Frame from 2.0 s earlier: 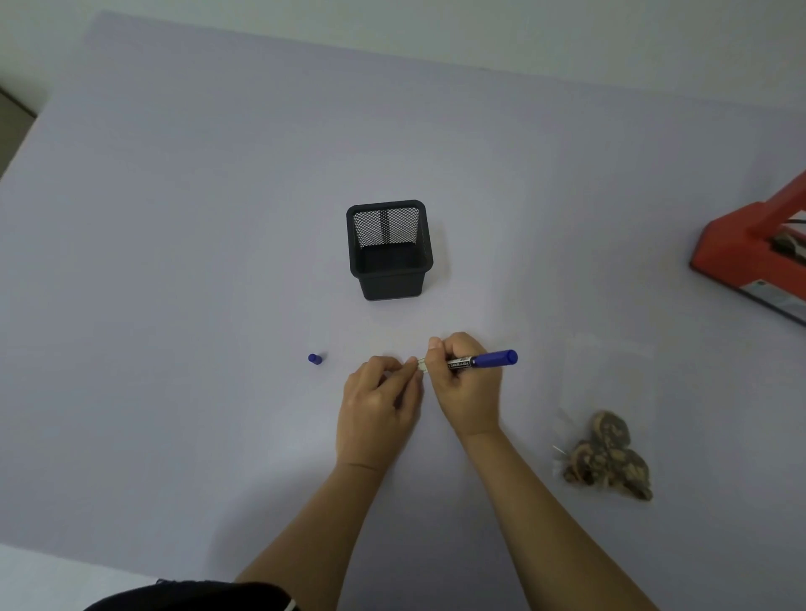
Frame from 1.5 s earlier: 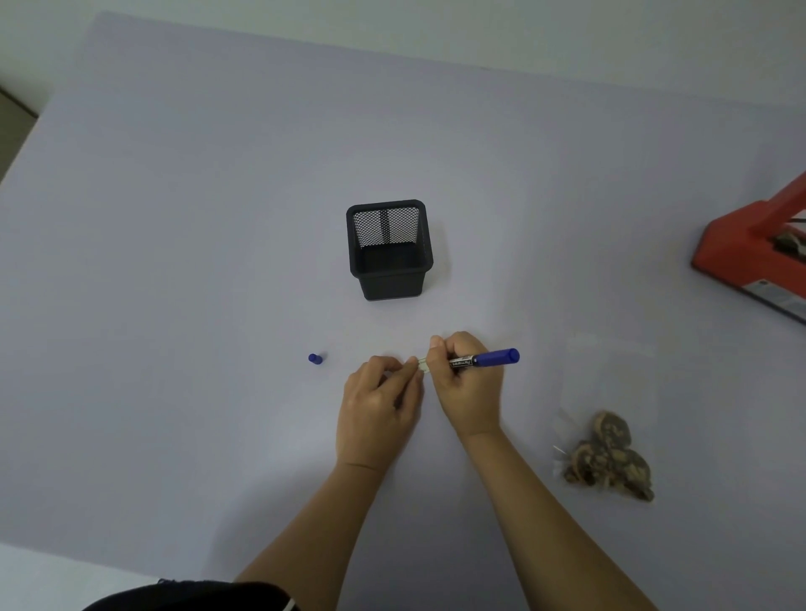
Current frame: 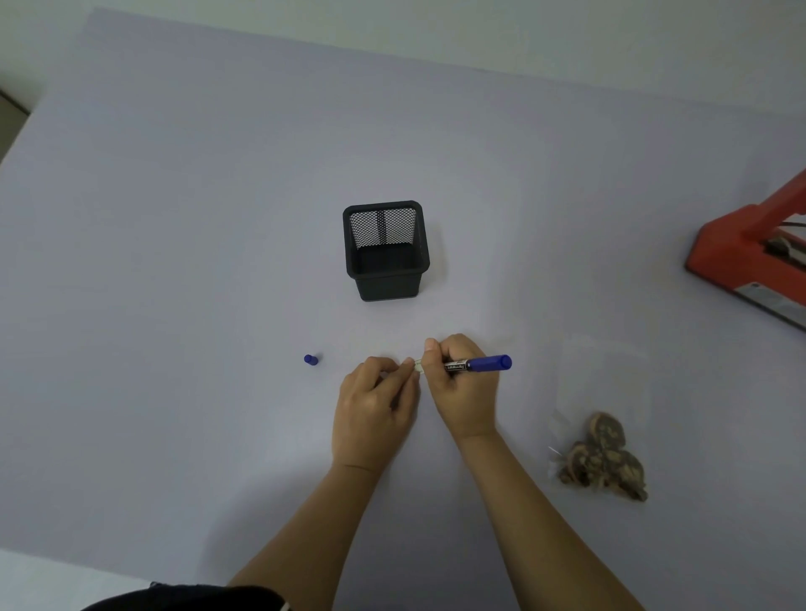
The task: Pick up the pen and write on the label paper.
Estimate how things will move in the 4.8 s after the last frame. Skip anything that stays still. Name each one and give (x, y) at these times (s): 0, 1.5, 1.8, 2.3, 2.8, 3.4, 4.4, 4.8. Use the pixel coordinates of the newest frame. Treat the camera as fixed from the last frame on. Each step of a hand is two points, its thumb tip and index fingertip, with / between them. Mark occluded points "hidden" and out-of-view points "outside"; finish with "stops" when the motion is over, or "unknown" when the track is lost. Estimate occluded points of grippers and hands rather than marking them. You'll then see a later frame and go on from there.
blue marker pen: (463, 365) (465, 364) (466, 363) (468, 364) (470, 363) (475, 359) (560, 359) (516, 353)
small blue pen cap: (311, 360) (311, 360) (311, 360) (311, 360) (311, 360) (311, 360) (311, 360) (411, 355)
left hand: (411, 372)/(407, 365) (412, 371)/(407, 363) (411, 371)/(406, 363) (410, 370)/(406, 363) (411, 371)/(407, 364) (411, 371)/(407, 362) (316, 365)/(310, 338) (393, 355)/(406, 345)
right hand: (432, 341)/(435, 366) (435, 339)/(439, 366) (435, 339)/(438, 365) (437, 338)/(441, 365) (438, 336)/(442, 364) (443, 332)/(445, 361) (545, 330)/(528, 340) (502, 336)/(509, 340)

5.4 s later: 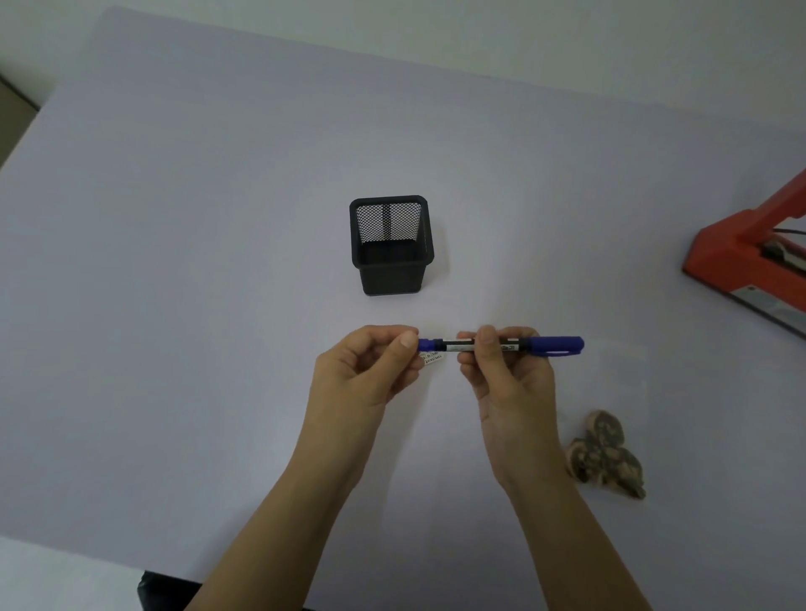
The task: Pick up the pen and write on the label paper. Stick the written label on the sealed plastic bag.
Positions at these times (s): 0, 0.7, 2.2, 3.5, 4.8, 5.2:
blue marker pen: (501, 345) (485, 197) (401, 231) stops
small blue pen cap: (424, 345) (417, 224) hidden hidden hidden hidden
white sticker label: (429, 359) (429, 359) (420, 364) (390, 352) (318, 330) (405, 342)
left hand: (408, 338)/(421, 334) (358, 221)/(331, 182) (409, 363)/(406, 354) (380, 346)/(382, 340) (298, 342)/(305, 343) (389, 347)/(398, 344)
right hand: (483, 332)/(486, 333) (505, 163)/(516, 166) (429, 365)/(432, 363) (412, 355)/(400, 352) (393, 346)/(403, 343) (497, 356)/(514, 332)

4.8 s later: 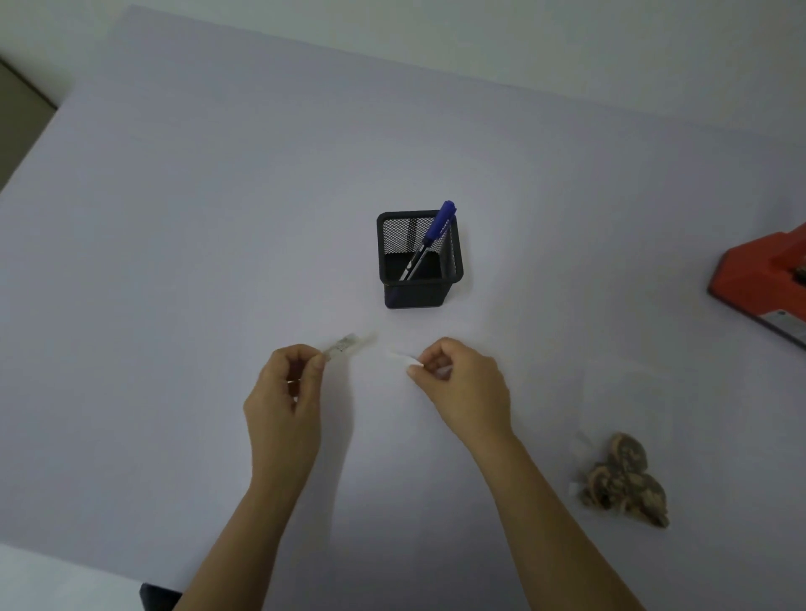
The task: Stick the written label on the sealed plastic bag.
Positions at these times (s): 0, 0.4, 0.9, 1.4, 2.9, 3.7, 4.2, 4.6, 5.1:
white sticker label: (339, 346) (442, 368) (730, 444) (684, 429) (667, 423) (654, 396) (654, 396) (654, 396) (644, 242)
clear plastic bag of brown slices: (625, 457) (625, 457) (625, 457) (625, 457) (625, 457) (625, 457) (625, 457) (601, 410) (606, 280)
left hand: (317, 358)/(325, 359) (410, 366)/(420, 364) (643, 410)/(645, 412) (612, 402)/(611, 402) (609, 392)/(581, 391) (637, 434)/(602, 387) (616, 406)/(581, 362) (590, 446)/(532, 404) (590, 309)/(544, 262)
right hand: (412, 362)/(422, 360) (520, 378)/(538, 354) (677, 429)/(688, 407) (668, 412)/(668, 398) (621, 400)/(654, 385) (665, 449)/(646, 401) (676, 426)/(661, 378) (629, 464)/(659, 407) (615, 332)/(647, 289)

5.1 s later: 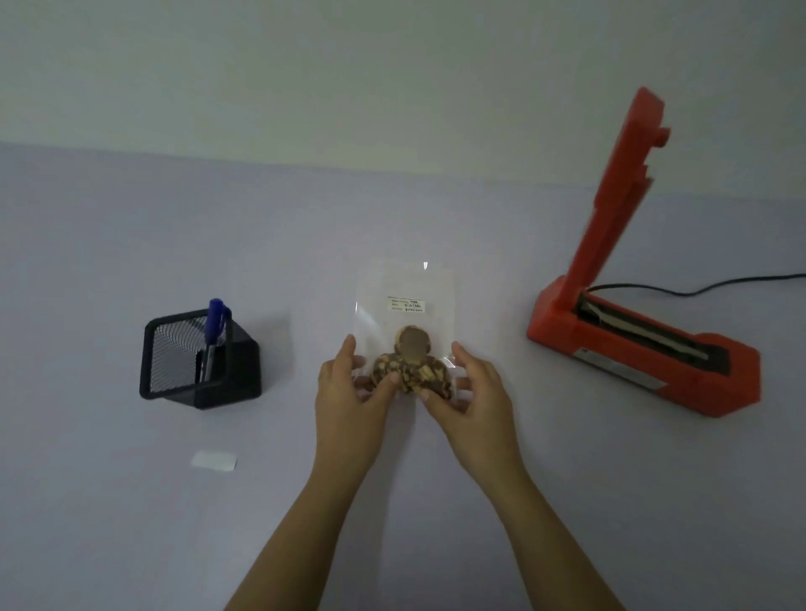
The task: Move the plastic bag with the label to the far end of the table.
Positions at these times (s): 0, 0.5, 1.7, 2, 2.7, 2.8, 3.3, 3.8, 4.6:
white sticker label: (405, 305) (400, 195) (402, 194) (402, 194) (402, 194) (402, 194) (402, 194) (402, 194) hidden
white label backing strip: (214, 461) (214, 461) (214, 461) (214, 461) (214, 461) (214, 461) (214, 461) outside outside
clear plastic bag of brown slices: (409, 339) (406, 227) (404, 219) stops
black mesh pen holder: (203, 359) (203, 359) (229, 324) (317, 201) (337, 154) stops
left hand: (394, 371)/(349, 330) (388, 240)/(357, 220) (258, 319)/(207, 260) (338, 187)/(301, 142) (329, 192)/(302, 162) (292, 284)/(283, 257) (209, 449)/(205, 419) (174, 508)/(181, 516) outside
right hand: (421, 391)/(451, 341) (412, 258)/(437, 232) (332, 352)/(363, 312) (335, 350)/(365, 308) (341, 347)/(369, 306) (342, 350)/(369, 309) (302, 453)/(332, 421) (283, 544)/(309, 486) outside

